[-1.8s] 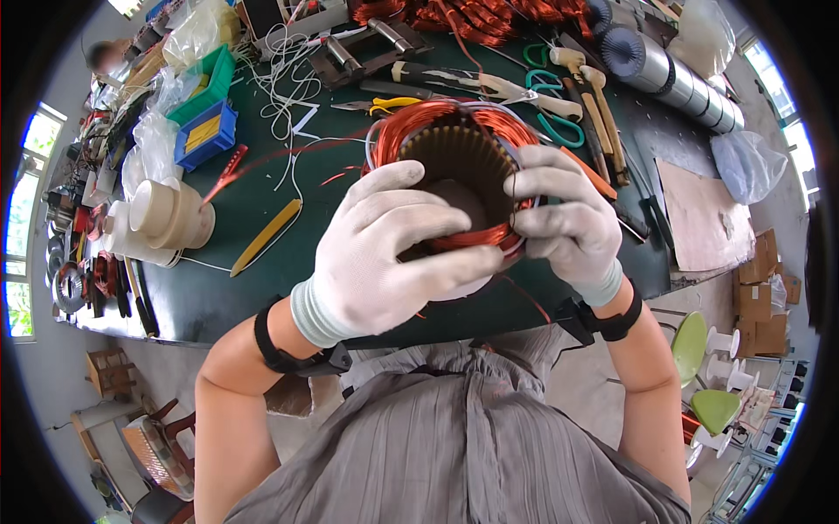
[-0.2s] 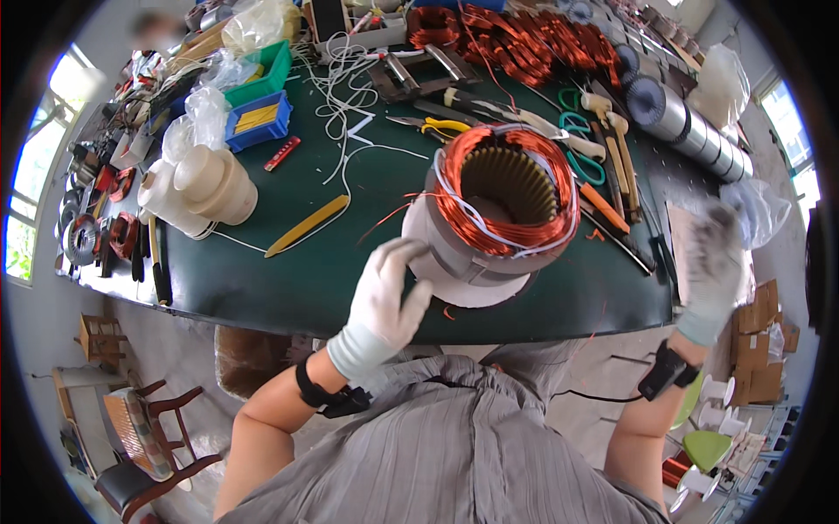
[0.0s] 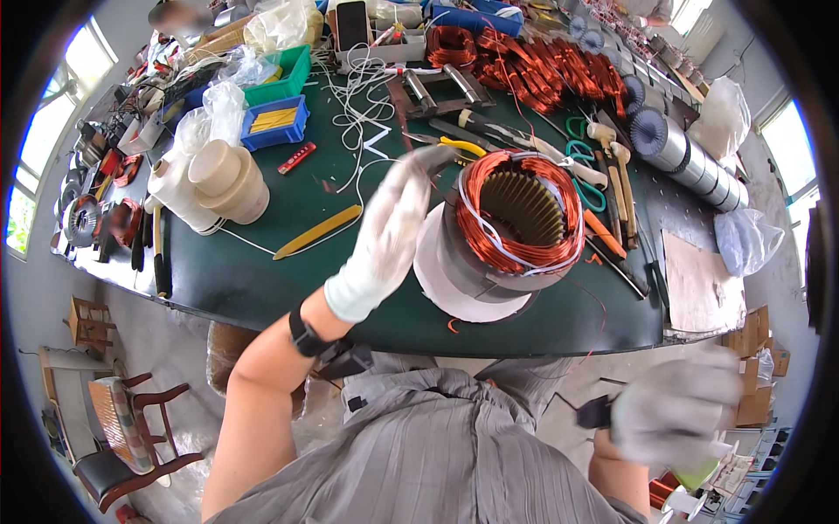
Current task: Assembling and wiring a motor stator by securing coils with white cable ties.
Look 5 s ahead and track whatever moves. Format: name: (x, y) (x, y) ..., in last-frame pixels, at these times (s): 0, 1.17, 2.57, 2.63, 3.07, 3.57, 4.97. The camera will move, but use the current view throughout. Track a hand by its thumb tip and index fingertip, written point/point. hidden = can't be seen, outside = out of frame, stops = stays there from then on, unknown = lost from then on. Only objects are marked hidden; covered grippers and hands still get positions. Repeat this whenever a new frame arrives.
motor stator with copper windings: (511, 225) (491, 242) (485, 235) (484, 234) (482, 230) (481, 231) (488, 238)
clear plastic bag: (224, 107) (224, 107) (266, 94) (273, 89) (294, 101) stops
blue bin of yellow strips: (274, 123) (274, 123) (319, 108) (327, 105) (359, 99) stops
left hand: (415, 175)/(443, 156) outside (298, 117)/(274, 117) (299, 108)/(277, 108) (269, 130)/(264, 131) (247, 123)/(247, 118) (299, 96)/(308, 101)
right hand: (720, 423)/(741, 394) (458, 202)/(457, 196) (479, 184)/(459, 172) (479, 182)/(459, 172) (474, 190)/(453, 180) (463, 190)/(446, 185) (470, 183)/(448, 171)

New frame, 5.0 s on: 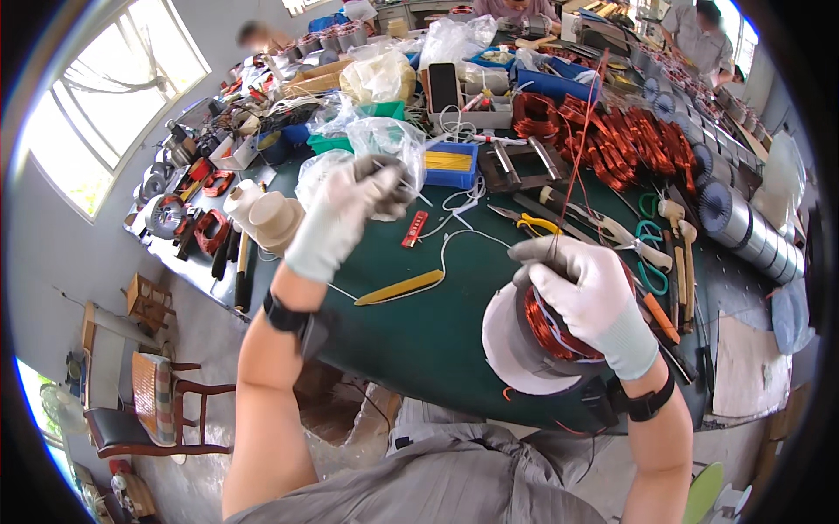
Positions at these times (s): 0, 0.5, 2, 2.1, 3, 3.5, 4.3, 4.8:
short white sleeve tube: hidden (530, 244) (357, 98) (355, 98) (345, 103) (354, 108) (501, 211) (519, 271)
short white sleeve tube: hidden hidden hidden hidden (277, 116) hidden hidden (406, 156)
left hand: (390, 165)/(398, 169) (484, 262)/(493, 245) (322, 104)/(351, 79) (320, 104)/(347, 79) (338, 107)/(364, 87) (344, 111)/(372, 94) (518, 255)/(520, 248) (409, 200)/(436, 182)
right hand: (539, 275)/(521, 260) (527, 268)/(529, 279) (451, 299)/(457, 262) (463, 284)/(467, 251) (514, 235)/(507, 221) (518, 230)/(512, 217) (550, 272)/(558, 260) (541, 330)/(536, 298)

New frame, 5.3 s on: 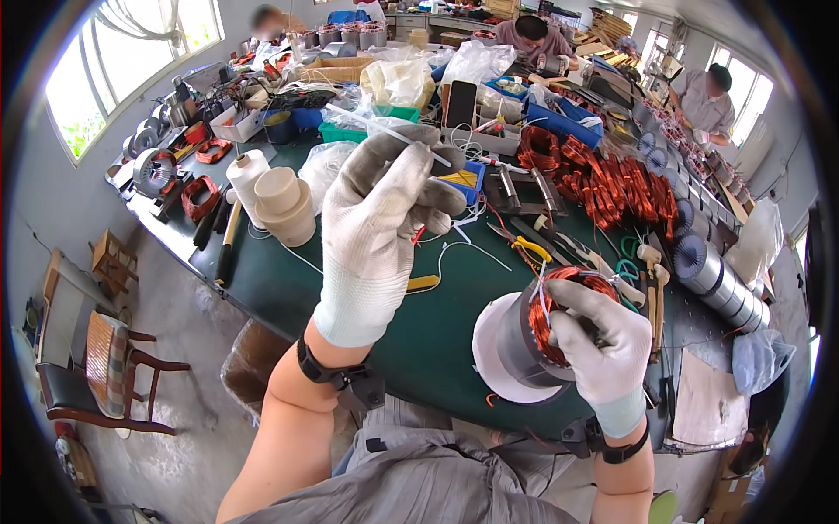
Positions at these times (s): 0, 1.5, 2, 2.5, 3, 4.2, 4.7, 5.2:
clear plastic bag: (421, 148) (421, 148) (404, 168) (380, 164) (380, 166) (390, 172) (396, 165) (384, 173)
short white sleeve tube: (409, 140) (456, 189) (537, 288) stops
small white insulation paper: hidden hidden hidden hidden hidden hidden (432, 168) (484, 270)
left hand: (406, 149)/(427, 137) (476, 157)/(487, 172) (399, 169)/(394, 163) (380, 171)/(373, 169) (382, 175)/(373, 170) (386, 162)/(391, 169) (410, 185)/(405, 180) (387, 184)/(374, 181)
right hand: (561, 322)/(553, 290) (562, 318)/(567, 308) (626, 395)/(624, 383) (623, 413)/(621, 404) (615, 423)/(611, 414) (625, 422)/(622, 411) (620, 418)/(617, 408) (617, 425)/(614, 415)

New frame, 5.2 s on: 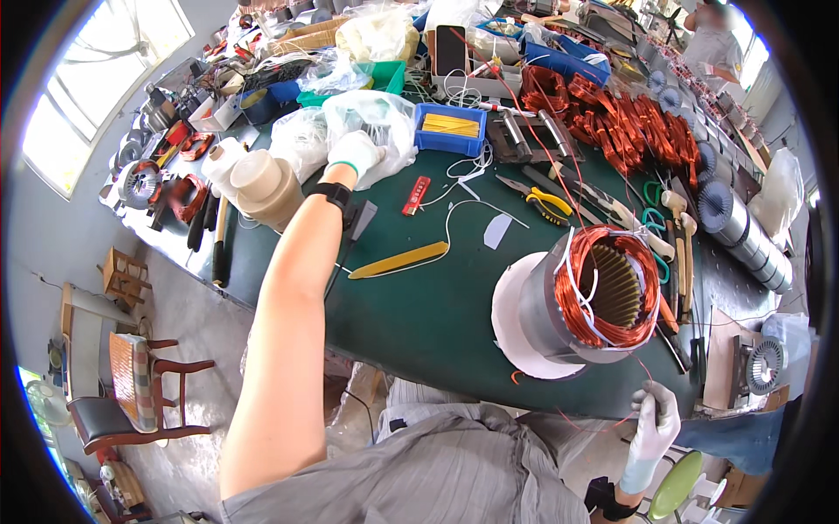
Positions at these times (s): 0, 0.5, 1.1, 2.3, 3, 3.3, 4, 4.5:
long white sleeve tube: hidden hidden (607, 433) (771, 256) hidden hidden hidden hidden
left hand: (378, 145)/(364, 144) (349, 125)/(347, 130) (551, 424)/(588, 412) (722, 273)/(712, 286) (768, 119)/(757, 106) (738, 75)/(733, 66) (751, 99)/(749, 73) (770, 117)/(761, 91)
right hand: (649, 396)/(646, 385) (645, 393)/(642, 381) (590, 468)/(599, 432) unknown

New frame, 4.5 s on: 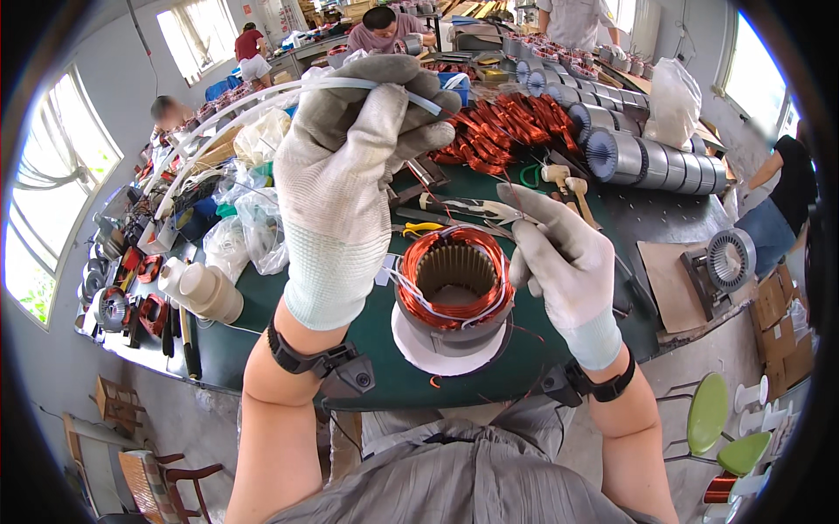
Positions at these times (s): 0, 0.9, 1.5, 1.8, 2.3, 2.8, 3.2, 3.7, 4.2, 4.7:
long white sleeve tube: (302, 85) (447, 115) (514, 210) stops
long white sleeve tube: (243, 118) (414, 109) (512, 238) (476, 170) (492, 145) (502, 149) (524, 108) (409, 10) (356, 18) (358, 19)
left hand: (382, 88)/(404, 62) (497, 158)/(499, 155) (494, 267)/(491, 262) (464, 215)/(469, 221) (445, 183)/(457, 186) (448, 183)/(455, 186) (513, 140)/(521, 154) (428, 35)/(444, 37) (409, 45)/(429, 51) (412, 47)/(430, 52)
right hand: (523, 228)/(506, 192) (506, 233)/(494, 217) (532, 275)/(529, 266) (523, 258)/(505, 268) (508, 220)/(511, 250) (497, 150)/(477, 162) (701, 83)/(672, 68) (497, 151)/(480, 143) (492, 160)/(477, 136) (493, 164)/(477, 142)

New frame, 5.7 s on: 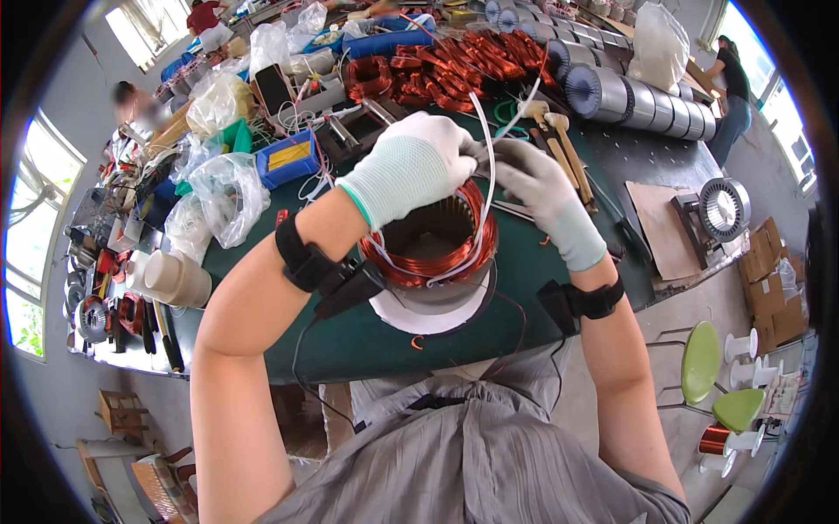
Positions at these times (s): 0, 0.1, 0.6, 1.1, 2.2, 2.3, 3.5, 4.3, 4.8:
long white sleeve tube: (490, 151) (490, 151) (493, 135) (477, 140) (458, 121) stops
long white sleeve tube: (516, 115) (492, 109) stops
left hand: (470, 167)/(460, 158) (454, 151)/(448, 134) (443, 228)/(440, 200) (478, 57)/(456, 43) (205, 144)/(196, 97) (421, 322)/(444, 176) (80, 267)/(85, 189) (74, 320)/(55, 261) unknown
right hand: (496, 165)/(488, 151) (522, 174)/(510, 155) (477, 217)/(483, 209) (466, 225)/(474, 220) (516, 207)/(526, 166) (524, 242)/(518, 201) (708, 60)/(676, 21) (683, 50)/(616, 14) (772, 98)/(646, 14)

